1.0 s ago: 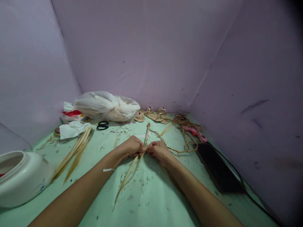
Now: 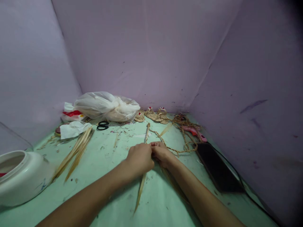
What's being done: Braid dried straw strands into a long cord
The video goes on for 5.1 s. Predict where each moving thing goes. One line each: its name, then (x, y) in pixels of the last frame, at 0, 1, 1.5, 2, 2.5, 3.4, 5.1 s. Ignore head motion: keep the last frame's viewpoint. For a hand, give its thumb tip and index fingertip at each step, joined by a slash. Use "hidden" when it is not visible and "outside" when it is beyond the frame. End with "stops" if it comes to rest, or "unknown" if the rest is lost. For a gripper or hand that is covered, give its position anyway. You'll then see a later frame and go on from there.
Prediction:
braided straw cord with loose ends: (145, 141) (145, 147) (146, 147) stops
right hand: (149, 152)/(149, 151) (149, 150)/(149, 151) (148, 149)/(151, 154) (152, 151)/(148, 150) (150, 149)/(150, 150) (149, 156)/(147, 159) (151, 152)/(151, 150)

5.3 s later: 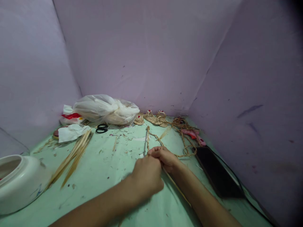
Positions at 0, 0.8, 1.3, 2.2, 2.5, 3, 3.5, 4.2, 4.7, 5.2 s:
braided straw cord with loose ends: (148, 150) (150, 154) (149, 153) (149, 154) (147, 154) (148, 152) (148, 156) (151, 158) (150, 159) (148, 159)
left hand: (155, 165)/(155, 166) (148, 160)/(149, 162) (148, 160)/(148, 161) (147, 160)/(146, 164) (143, 162)/(143, 165) unknown
right hand: (150, 156)/(150, 156) (154, 161)/(153, 162) (152, 170)/(150, 170) (151, 159)/(151, 162) (150, 159)/(150, 160) (151, 159)/(150, 157) (148, 160)/(150, 161) (156, 161)/(156, 162) (152, 165)/(150, 168) (151, 161)/(152, 167)

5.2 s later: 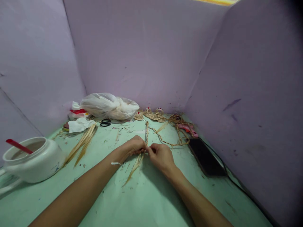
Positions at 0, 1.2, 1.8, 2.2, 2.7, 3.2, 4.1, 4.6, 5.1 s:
braided straw cord with loose ends: (146, 146) (149, 139) (149, 147) stops
right hand: (149, 147)/(150, 152) (151, 149)/(150, 148) (149, 149)/(150, 150) (153, 150)/(151, 151) (150, 154)/(148, 156) (149, 149)/(150, 150) (150, 150)/(149, 152) (151, 151)/(150, 151) (149, 150)/(149, 150)

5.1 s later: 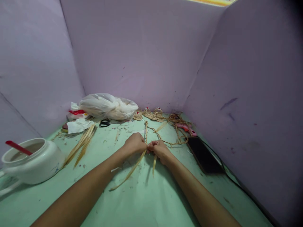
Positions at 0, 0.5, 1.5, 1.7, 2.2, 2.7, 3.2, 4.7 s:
left hand: (146, 149)/(143, 150) (157, 162)/(157, 163) (151, 148)/(148, 151) (153, 147)/(148, 151) (149, 149)/(146, 150) stops
right hand: (148, 149)/(148, 149) (150, 148)/(150, 147) (150, 149)/(149, 148) (149, 149)/(148, 148) (149, 147)/(151, 149) (152, 150)/(152, 153) (153, 144)/(154, 150) (90, 133)/(92, 135)

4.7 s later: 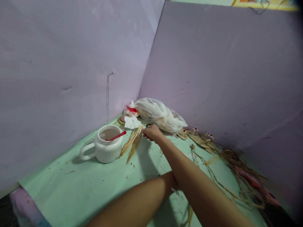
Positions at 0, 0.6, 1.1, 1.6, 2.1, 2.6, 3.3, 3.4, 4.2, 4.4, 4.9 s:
single dried straw strand: (138, 139) (150, 140) outside (225, 191) (210, 182) (205, 185) (206, 185) (207, 185) outside outside outside
right hand: (142, 133)/(144, 135) (153, 130)/(154, 130) (237, 188)/(230, 192) (219, 187)/(219, 186) (212, 183)/(205, 179) (210, 185)/(204, 184) (209, 186)/(203, 189) (209, 186)/(203, 189) (204, 185)/(204, 187) (204, 187)/(202, 188) (203, 186)/(206, 190)

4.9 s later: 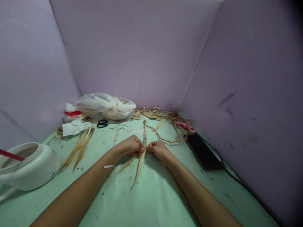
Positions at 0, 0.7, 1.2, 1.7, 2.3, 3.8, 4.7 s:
single dried straw strand: (172, 179) (173, 179) (170, 176) (167, 173) (165, 167) hidden hidden
left hand: (144, 152)/(142, 154) (148, 159)/(148, 160) (145, 147)/(147, 149) (147, 149)/(144, 151) (144, 149)/(143, 150) (147, 149)/(144, 150) (143, 150)/(144, 152)

